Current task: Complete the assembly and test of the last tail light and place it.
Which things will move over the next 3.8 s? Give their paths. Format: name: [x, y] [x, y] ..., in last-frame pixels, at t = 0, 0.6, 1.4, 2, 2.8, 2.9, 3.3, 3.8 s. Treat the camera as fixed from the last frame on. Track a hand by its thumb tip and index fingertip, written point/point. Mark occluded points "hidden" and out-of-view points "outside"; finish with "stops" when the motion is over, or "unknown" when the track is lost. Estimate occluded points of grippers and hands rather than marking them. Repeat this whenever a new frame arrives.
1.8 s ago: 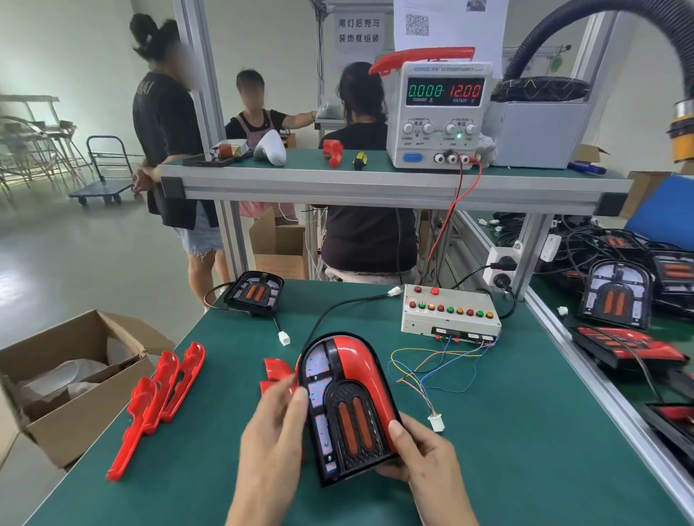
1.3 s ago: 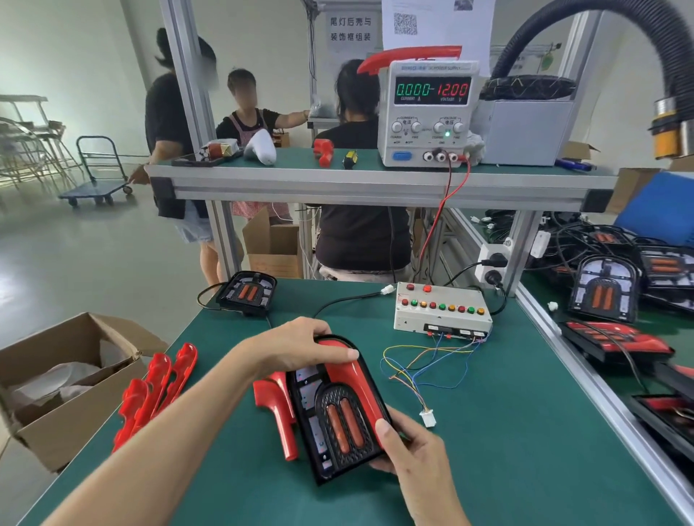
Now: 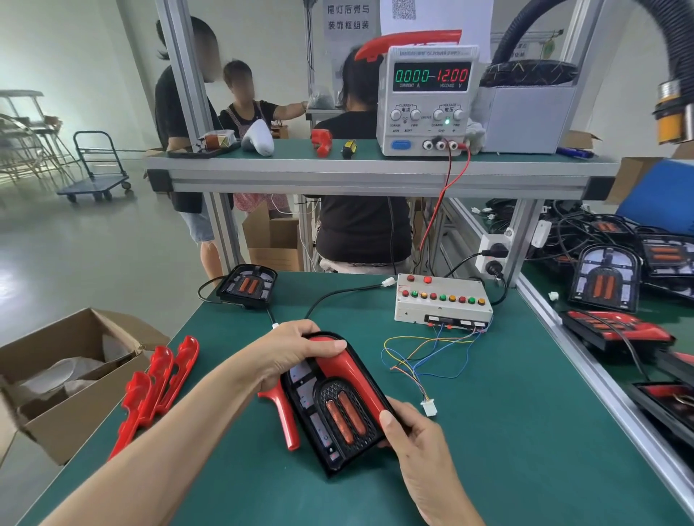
black and red tail light with cable: [338, 405] [340, 401] [341, 398] [349, 412] [362, 413] stops
left hand: [347, 351]/[328, 348] [341, 341]/[334, 344] [350, 334]/[343, 343] [364, 339]/[352, 361] [366, 350]/[366, 353] [365, 349]/[365, 352] [373, 353]/[372, 351] [374, 360]/[368, 353]
right hand: [379, 415]/[368, 400] [383, 415]/[374, 398] [382, 416]/[371, 397] [363, 377]/[366, 366] [371, 357]/[362, 359] [372, 357]/[364, 360] [375, 355]/[366, 359] [372, 364]/[364, 358]

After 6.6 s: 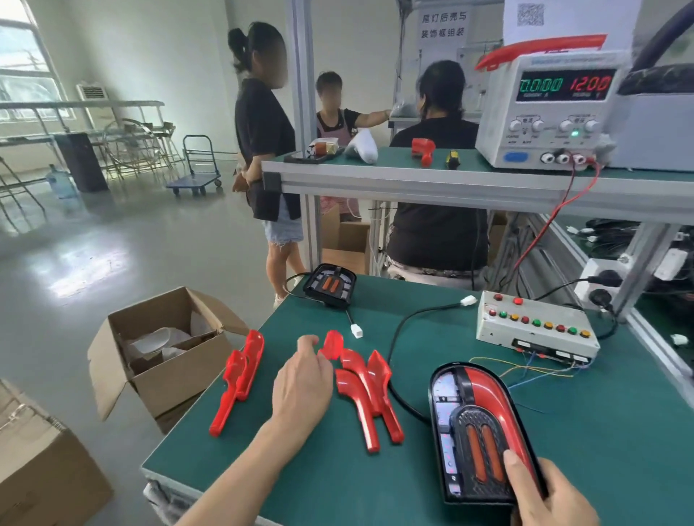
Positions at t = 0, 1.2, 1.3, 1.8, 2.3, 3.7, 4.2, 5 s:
black and red tail light with cable: [481, 436] [485, 433] [486, 434] [487, 434] [489, 431] [501, 408] stops
curved red lens cover: [330, 349] [478, 402] [478, 402] [475, 404] [476, 424] [478, 404] stops
left hand: [320, 351]/[318, 346] [459, 390]/[443, 399] [457, 389]/[442, 399] [463, 406]/[449, 401] [479, 414]/[461, 406] [467, 372]/[482, 378] [450, 352]/[477, 368] [464, 354]/[470, 361]
right hand: [502, 444]/[504, 479] [512, 452]/[508, 471] [511, 453]/[509, 474] [513, 452]/[509, 469] [519, 453]/[509, 468] [482, 456]/[483, 465] [479, 456]/[483, 466] [478, 457]/[472, 464]

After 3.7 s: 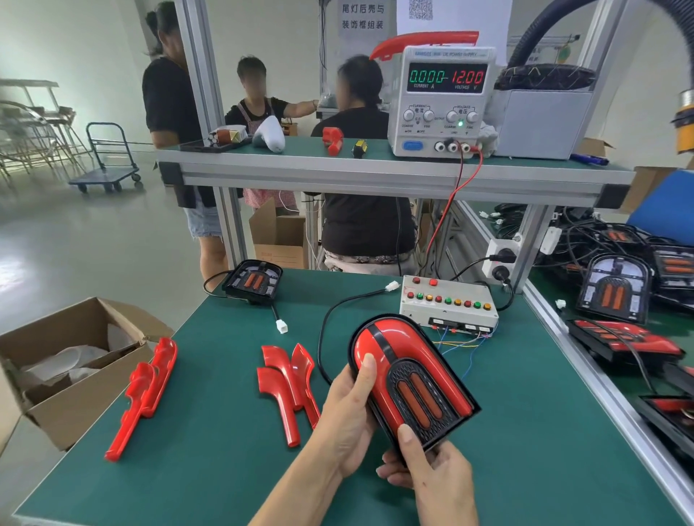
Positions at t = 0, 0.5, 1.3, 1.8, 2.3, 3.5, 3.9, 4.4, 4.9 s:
black and red tail light with cable: [410, 385] [408, 385] [405, 384] [412, 383] [400, 385] [411, 383] [415, 383] [488, 406] [560, 428]
curved red lens cover: [376, 385] [374, 387] [374, 388] [380, 387] [363, 392] [377, 390] [374, 380] [446, 400] [519, 420]
left hand: [376, 355]/[393, 359] [359, 338]/[389, 350] [372, 338]/[383, 344] [376, 353]/[387, 353] [360, 334]/[379, 345] [380, 362]/[388, 363] [401, 381]/[396, 375] [422, 385]/[425, 427] [352, 357]/[350, 354]
right hand: [395, 433]/[398, 440] [393, 433]/[397, 441] [390, 434]/[388, 442] [400, 436]/[396, 447] [381, 441]/[387, 437] [401, 433]/[398, 436] [398, 428]/[395, 435] unknown

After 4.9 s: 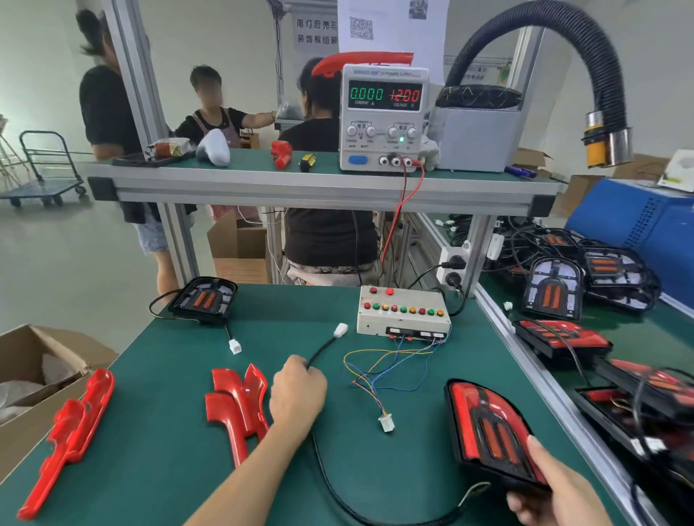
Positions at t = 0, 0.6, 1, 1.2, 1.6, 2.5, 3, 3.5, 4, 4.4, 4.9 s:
black and red tail light with cable: [492, 434] [463, 416] [463, 416] [463, 416] [463, 416] [463, 416] [463, 416] [463, 416] [463, 416] [463, 416] [455, 411]
curved red lens cover: [465, 425] [435, 397] [435, 397] [435, 397] [435, 397] [435, 397] [435, 397] [435, 397] [435, 397] [435, 397] [431, 404]
white test connector with colored wires: [386, 422] [386, 422] [386, 422] [386, 422] [402, 413] [375, 364] [375, 378] [381, 386] [370, 388] [373, 384] [356, 403]
left hand: [306, 374]/[305, 371] [354, 449]/[349, 405] [416, 486]/[406, 426] [371, 415]/[374, 411] [411, 407]/[408, 418] [377, 352]/[374, 370] [386, 366]/[379, 378] [389, 376]/[374, 388] [379, 380]/[363, 391] [379, 374]/[373, 387] [339, 349]/[336, 347]
right hand: [506, 443]/[492, 457] [487, 403]/[513, 395] [390, 351]/[388, 360] [406, 343]/[399, 360] [397, 353]/[398, 359] [386, 381]/[389, 403] [378, 387]/[390, 404] [381, 384]/[388, 397] [367, 384]/[377, 397] [369, 385]/[379, 401] [488, 404]/[490, 460]

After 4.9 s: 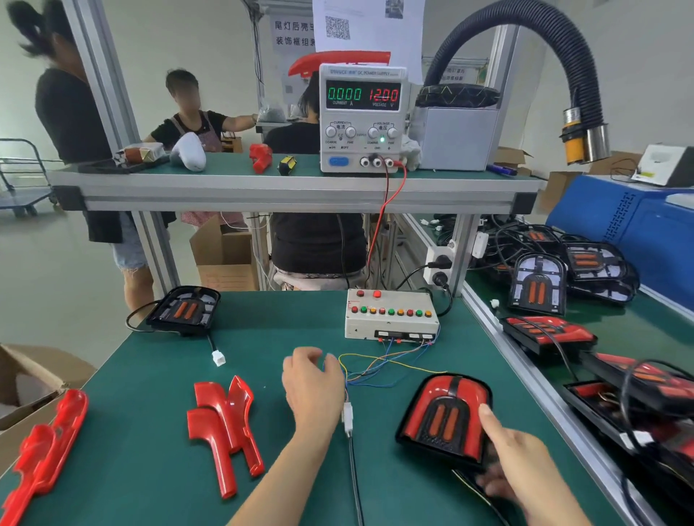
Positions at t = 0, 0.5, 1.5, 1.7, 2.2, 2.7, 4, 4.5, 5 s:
black and red tail light with cable: [446, 419] [451, 405] [456, 403] stops
left hand: [326, 357]/[323, 354] [352, 335]/[360, 309] [355, 336]/[360, 305] [356, 337]/[366, 305] [359, 336]/[372, 304] [360, 335]/[372, 304] [400, 333]/[418, 308] [399, 338]/[419, 306] [401, 339]/[420, 305]
right hand: [478, 406]/[483, 463] [478, 415]/[461, 416] [486, 416]/[461, 412] [485, 417]/[462, 412] [486, 416]/[462, 415] [485, 412]/[463, 410] [488, 414]/[464, 416] [489, 415]/[465, 419] [488, 413]/[465, 412]

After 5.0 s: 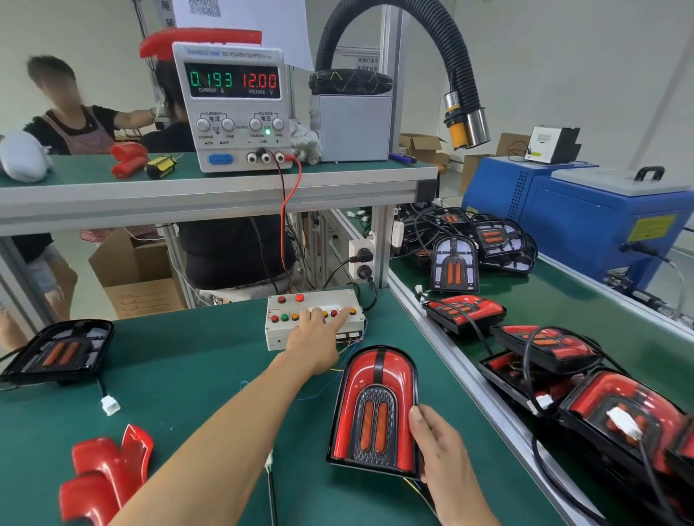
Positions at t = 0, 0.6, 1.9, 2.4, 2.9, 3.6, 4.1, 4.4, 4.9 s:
black and red tail light with cable: [376, 412] [371, 419] [367, 424] [367, 424] [367, 424] [408, 378] [302, 500] [309, 506] [447, 427]
curved red lens cover: [350, 405] [347, 410] [341, 417] [341, 417] [341, 417] [375, 376] [284, 522] [276, 524] [399, 437]
white test connector with colored wires: hidden [265, 443] [286, 438] [267, 448] [301, 462] [301, 462] hidden hidden hidden
left hand: [326, 343]/[342, 305] [260, 421]/[245, 457] [292, 422]/[283, 447] [264, 422]/[263, 453] [287, 474]/[247, 512] [235, 382]/[266, 355] [311, 385]/[347, 412] [343, 400]/[378, 359] [364, 338]/[384, 329]
right hand: [409, 410]/[389, 412] [397, 411]/[383, 424] [284, 432]/[292, 446] [266, 454]/[279, 472] [328, 470]/[331, 471] [439, 402]/[418, 393] [330, 520]/[318, 471] [338, 495]/[319, 437] [475, 423]/[474, 398]

